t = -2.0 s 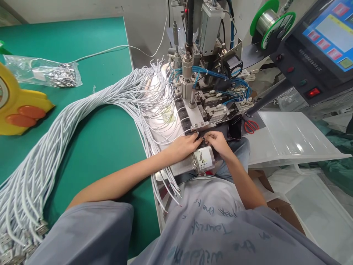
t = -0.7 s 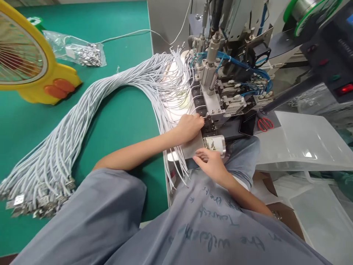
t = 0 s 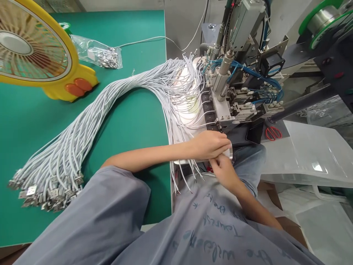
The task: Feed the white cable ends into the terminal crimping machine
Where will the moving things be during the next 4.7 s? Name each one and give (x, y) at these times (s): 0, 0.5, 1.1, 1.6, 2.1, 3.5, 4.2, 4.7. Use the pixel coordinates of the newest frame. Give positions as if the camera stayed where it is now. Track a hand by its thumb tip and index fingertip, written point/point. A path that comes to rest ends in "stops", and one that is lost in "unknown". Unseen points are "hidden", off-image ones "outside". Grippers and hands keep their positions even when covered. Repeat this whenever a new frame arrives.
white cable: (216, 153) (230, 130) (227, 131) (227, 129) (227, 129) (222, 131) stops
left hand: (230, 145)/(225, 147) (226, 132)/(224, 139) (221, 132)/(222, 137) (223, 132)/(226, 135) (225, 131)/(226, 136) (210, 135)/(220, 132) (213, 134)/(218, 132) (214, 134)/(218, 134)
right hand: (210, 156)/(209, 160) (238, 130)/(232, 129) (228, 132)/(226, 136) (228, 130)/(225, 133) (228, 130)/(224, 132) (226, 130)/(225, 133) stops

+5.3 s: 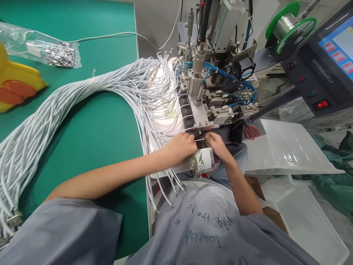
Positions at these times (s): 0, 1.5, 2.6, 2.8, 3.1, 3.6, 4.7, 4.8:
white cable: (198, 140) (186, 132) hidden hidden hidden hidden hidden hidden
white cable: hidden (192, 161) (203, 135) (203, 135) (202, 135) (203, 138) stops
left hand: (188, 143)/(189, 145) (208, 152)/(204, 154) (200, 136)/(204, 138) (199, 136)/(203, 139) (200, 137)/(203, 142) (199, 139)/(201, 140) (193, 142)/(198, 140) (193, 143)/(198, 140)
right hand: (203, 134)/(206, 140) (178, 164)/(170, 160) (206, 134)/(203, 134) (206, 134)/(204, 139) (206, 133)/(201, 136) (205, 136)/(202, 137) (205, 137)/(204, 139) (206, 136)/(205, 138)

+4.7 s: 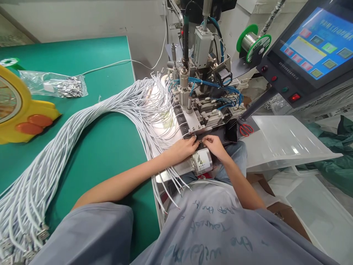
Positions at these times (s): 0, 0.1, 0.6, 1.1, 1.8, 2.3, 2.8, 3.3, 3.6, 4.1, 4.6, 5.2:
white cable: (198, 141) (198, 141) (196, 143) (196, 144) (187, 137) (186, 137) hidden hidden hidden hidden hidden hidden
white cable: hidden hidden hidden hidden hidden (186, 175) (196, 141) (197, 138) (196, 137) (195, 138) (197, 140) (199, 141)
left hand: (191, 146)/(196, 144) (192, 146)/(196, 144) (187, 147)/(187, 150) (186, 148)/(186, 151) (181, 141)/(183, 141) (195, 149)/(190, 154) (197, 141)/(199, 145) (194, 139)/(197, 141) (194, 139)/(194, 142) (196, 138)/(193, 143) (191, 138)/(194, 142) (197, 143)/(195, 147)
right hand: (202, 140)/(202, 142) (202, 139)/(202, 140) (201, 138)/(204, 144) (202, 144)/(196, 142) (185, 179)/(181, 173) (184, 180)/(183, 176) (199, 141)/(199, 140) (198, 139)/(198, 140) (198, 137)/(195, 137) (197, 137)/(195, 139) (199, 141)/(198, 145) (204, 140)/(202, 141)

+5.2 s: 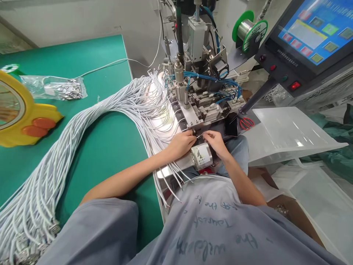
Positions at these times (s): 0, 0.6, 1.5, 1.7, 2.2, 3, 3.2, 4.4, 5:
white cable: (198, 136) (197, 137) (197, 136) (198, 137) (197, 136) (194, 138) (195, 138) (181, 133) hidden
left hand: (196, 139)/(195, 142) (192, 138)/(197, 139) (193, 139)/(197, 139) (192, 139)/(197, 138) (194, 140)/(196, 140) (186, 144)/(186, 147) (187, 144)/(187, 146) (204, 147)/(206, 144) (200, 143)/(199, 145)
right hand: (203, 135)/(201, 137) (201, 135)/(201, 137) (201, 135)/(202, 138) (201, 136)/(202, 138) (201, 136)/(202, 138) (200, 133)/(205, 138) (203, 132)/(206, 137) (208, 150)/(208, 144) (205, 140)/(204, 140)

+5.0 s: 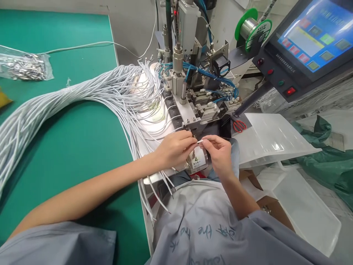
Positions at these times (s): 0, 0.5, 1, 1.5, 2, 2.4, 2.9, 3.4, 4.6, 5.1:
white cable: (199, 142) (196, 139) (198, 141) (196, 140) (196, 142) (194, 137) (193, 138) (193, 138) (182, 131) (178, 132)
white cable: hidden hidden hidden hidden hidden hidden hidden hidden (166, 170) (164, 158)
left hand: (197, 143)/(195, 145) (191, 140)/(194, 142) (196, 143)/(196, 147) (195, 142)/(196, 145) (192, 140)/(192, 141) (187, 142)/(189, 143) (182, 142)/(192, 138) (185, 143)/(189, 141) (177, 142)/(178, 144) (203, 160)/(205, 159)
right hand: (202, 140)/(201, 140) (200, 140)/(197, 145) (199, 140)/(196, 143) (199, 139)/(197, 144) (198, 141)/(198, 147) (200, 136)/(197, 138) (195, 135)/(195, 139) (194, 133)/(195, 137) (161, 169)/(160, 170) (164, 162)/(163, 160)

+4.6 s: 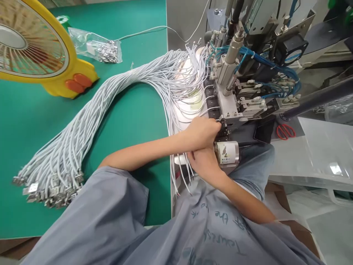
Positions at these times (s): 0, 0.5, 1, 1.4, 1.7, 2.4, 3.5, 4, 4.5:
white cable: (193, 155) (194, 143) (226, 154) (232, 130) (230, 127) (232, 126) (226, 130) stops
left hand: (210, 132)/(210, 134) (233, 157)/(235, 156) (239, 157)/(242, 150) (226, 129)/(229, 133) (227, 128)/(228, 132) (229, 127)/(230, 133) (214, 132)/(222, 130) (216, 134)/(225, 130) (217, 134)/(223, 132)
right hand: (190, 152)/(188, 154) (193, 147)/(192, 145) (214, 153)/(211, 153) (241, 127)/(235, 124) (233, 127)/(229, 129) (234, 126)/(229, 130) (231, 129)/(230, 133) stops

